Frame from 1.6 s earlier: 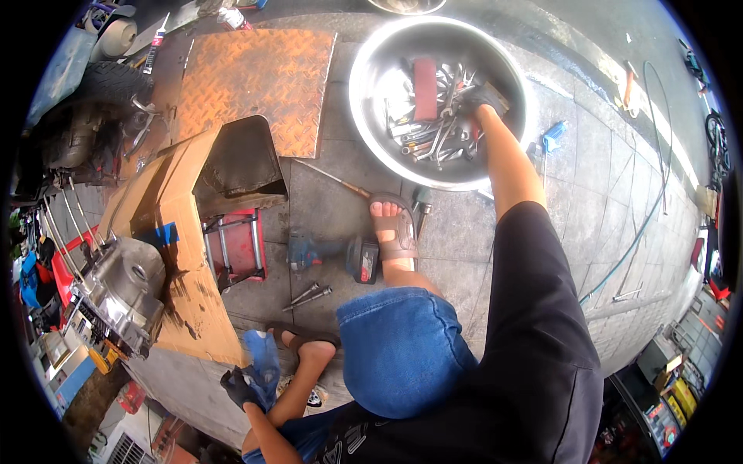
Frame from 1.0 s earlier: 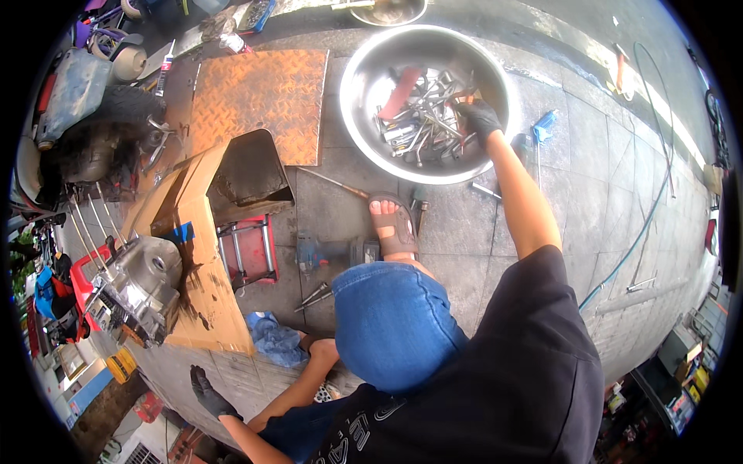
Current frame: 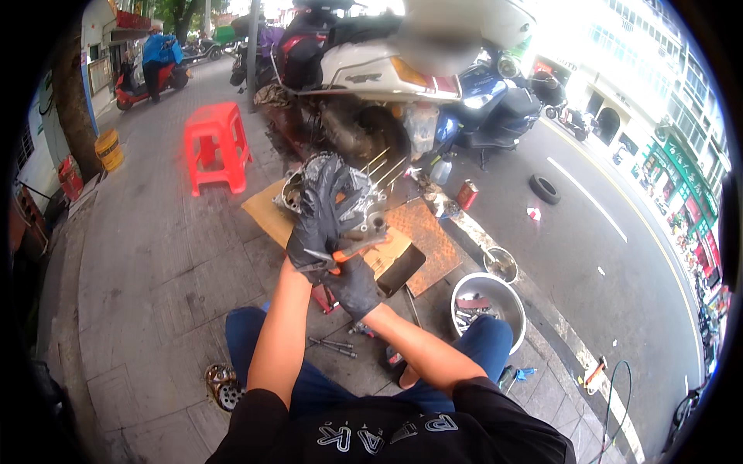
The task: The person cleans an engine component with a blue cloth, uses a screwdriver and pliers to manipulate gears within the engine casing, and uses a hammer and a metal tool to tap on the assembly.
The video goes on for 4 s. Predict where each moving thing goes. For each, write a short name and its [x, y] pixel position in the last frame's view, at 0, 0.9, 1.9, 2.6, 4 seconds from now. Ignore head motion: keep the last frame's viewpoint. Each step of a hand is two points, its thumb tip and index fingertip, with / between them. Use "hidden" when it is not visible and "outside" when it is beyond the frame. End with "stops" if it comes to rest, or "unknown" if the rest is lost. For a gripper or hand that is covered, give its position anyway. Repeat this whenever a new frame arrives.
orange-handled pliers: [352, 251] [418, 232] [363, 195] [364, 191] [360, 206]
left hand: [317, 195]/[340, 167] [323, 213]/[312, 199] [344, 205]/[327, 192] [345, 200]/[325, 193] [340, 206]/[327, 193]
right hand: [322, 270]/[332, 260] [408, 238]/[419, 239] [374, 200]/[373, 193] [373, 190]/[369, 184] [373, 203]/[383, 201]

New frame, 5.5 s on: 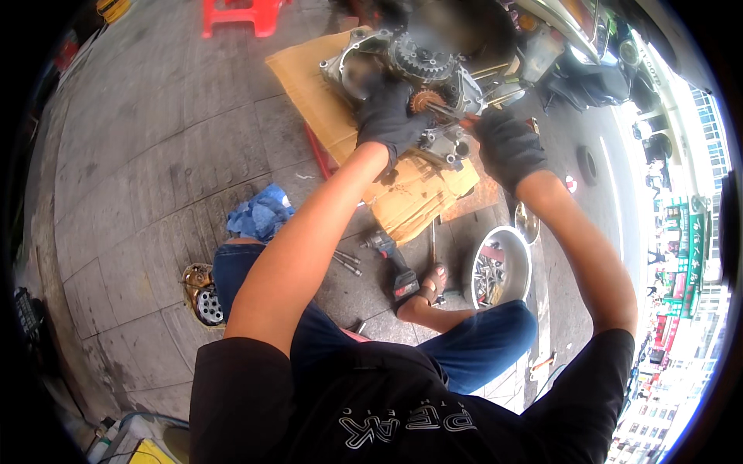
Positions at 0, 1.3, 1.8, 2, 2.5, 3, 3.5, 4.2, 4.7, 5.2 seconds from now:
orange-handled pliers: [462, 119] [463, 128] [468, 148] [464, 146] [458, 146] [457, 143] [457, 143] stops
left hand: [430, 113]/[414, 85] [426, 121]/[417, 85] [437, 128]/[414, 84] [436, 125]/[416, 90] [439, 126]/[417, 95] [431, 122]/[422, 94] [434, 123]/[417, 96] [432, 124]/[414, 96] [421, 114]/[411, 93] [416, 117]/[418, 98]
right hand: [482, 136]/[487, 127] [483, 147]/[480, 140] [469, 174]/[462, 175] [462, 169]/[454, 172] [456, 169]/[450, 171] [457, 161]/[451, 171] [455, 158]/[451, 172] [454, 158]/[449, 170] [458, 163]/[456, 170] [456, 167]/[449, 174]

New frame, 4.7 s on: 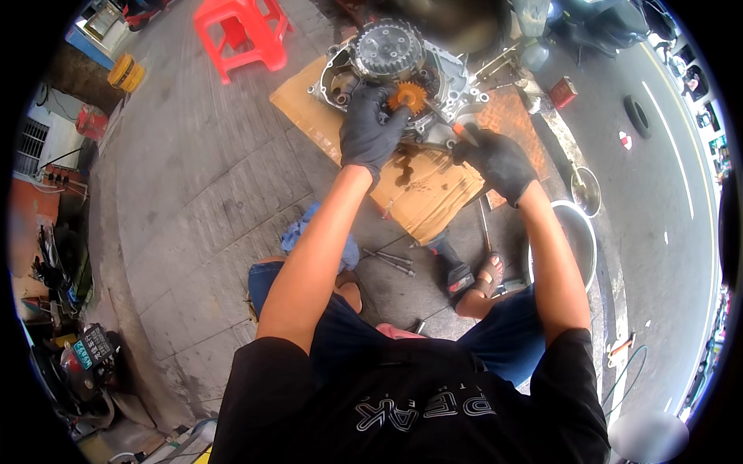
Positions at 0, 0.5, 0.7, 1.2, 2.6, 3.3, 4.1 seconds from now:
orange-handled pliers: [457, 128] [448, 135] [443, 125] [434, 117] [225, 289] [296, 225] [526, 163]
left hand: [409, 109]/[394, 92] [405, 114]/[401, 95] [408, 117]/[406, 97] [417, 113]/[411, 96] [281, 314]/[278, 306] [240, 297]/[245, 290] [398, 88]/[396, 77]
right hand: [460, 148]/[467, 155] [455, 153]/[456, 162] [460, 155]/[455, 156] [455, 128]/[458, 140] [253, 270]/[262, 256] [348, 212]/[353, 201] [507, 180]/[508, 174]

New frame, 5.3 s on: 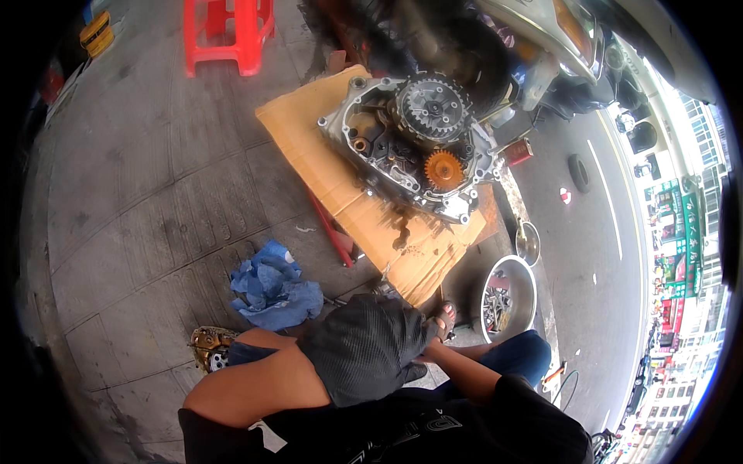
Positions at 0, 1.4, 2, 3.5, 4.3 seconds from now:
blue cloth: [274, 288] [247, 265] [383, 367] [335, 287] [374, 339]
long wooden-handled screwdriver: [438, 277] [438, 277] hidden [433, 315] [420, 309]
left hand: [421, 369]/[417, 326] [242, 261]/[235, 252] [298, 171]/[309, 143] [322, 290]/[314, 269] [333, 293]/[330, 281]
right hand: [380, 333]/[381, 335] [370, 354]/[374, 354] [490, 324]/[478, 306] [432, 319]/[443, 317] [487, 335]/[472, 337]

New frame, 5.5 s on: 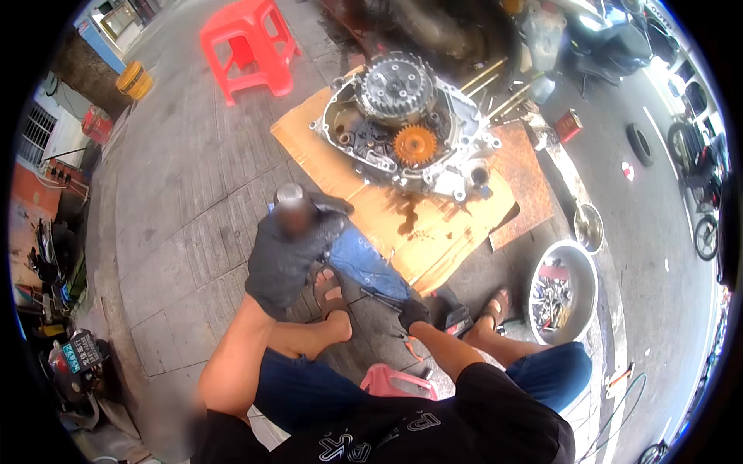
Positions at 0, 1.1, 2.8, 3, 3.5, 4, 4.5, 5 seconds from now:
long wooden-handled screwdriver: [304, 232] [263, 193] outside outside [341, 7] [308, 6] outside outside
metal socket extension bar: [387, 302] [516, 327] [609, 181] hidden outside [591, 6] [566, 46] [576, 1]
left hand: [343, 222]/[341, 210] [274, 132]/[292, 123] outside outside outside outside outside outside
right hand: [400, 311]/[403, 305] [562, 256]/[528, 259] [610, 213]/[596, 185] [637, 67]/outside unknown

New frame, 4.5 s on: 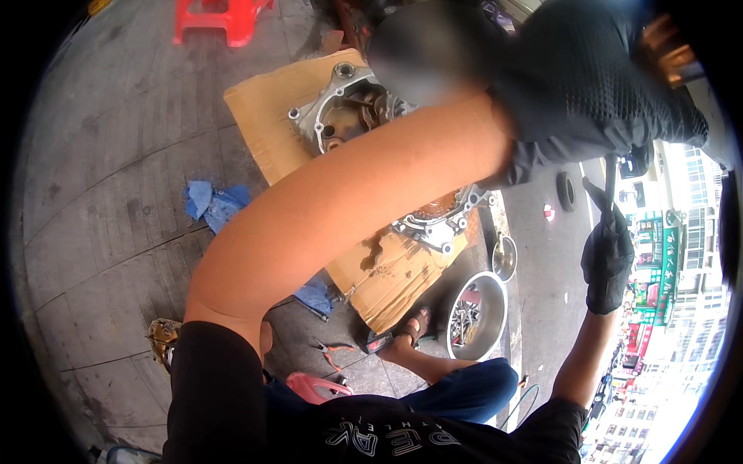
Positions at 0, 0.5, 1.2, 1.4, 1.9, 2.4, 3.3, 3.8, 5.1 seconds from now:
long wooden-handled screwdriver: [615, 81] [625, 110] [586, 191] [593, 188] [579, 193] [577, 193] [585, 185] [582, 179] [583, 155]
metal socket extension bar: [611, 186] [636, 165] [664, 138] [670, 158] [650, 200] [631, 223] [645, 212] [629, 214] [637, 169]
left hand: [683, 103]/[674, 69] [653, 148]/[653, 128] [635, 219]/[639, 201] [632, 209]/[633, 190] [614, 218]/[620, 198] [609, 218]/[616, 198] [620, 207]/[620, 191] [616, 193]/[618, 173] [621, 156]/[619, 141]
right hand: [611, 218]/[600, 196] [606, 133]/[609, 113] [662, 156]/[642, 163] [680, 173]/[646, 172] [657, 237]/[639, 233] [638, 258]/[626, 252] [642, 252]/[643, 243] [631, 246]/[623, 244] [647, 212]/[635, 204]

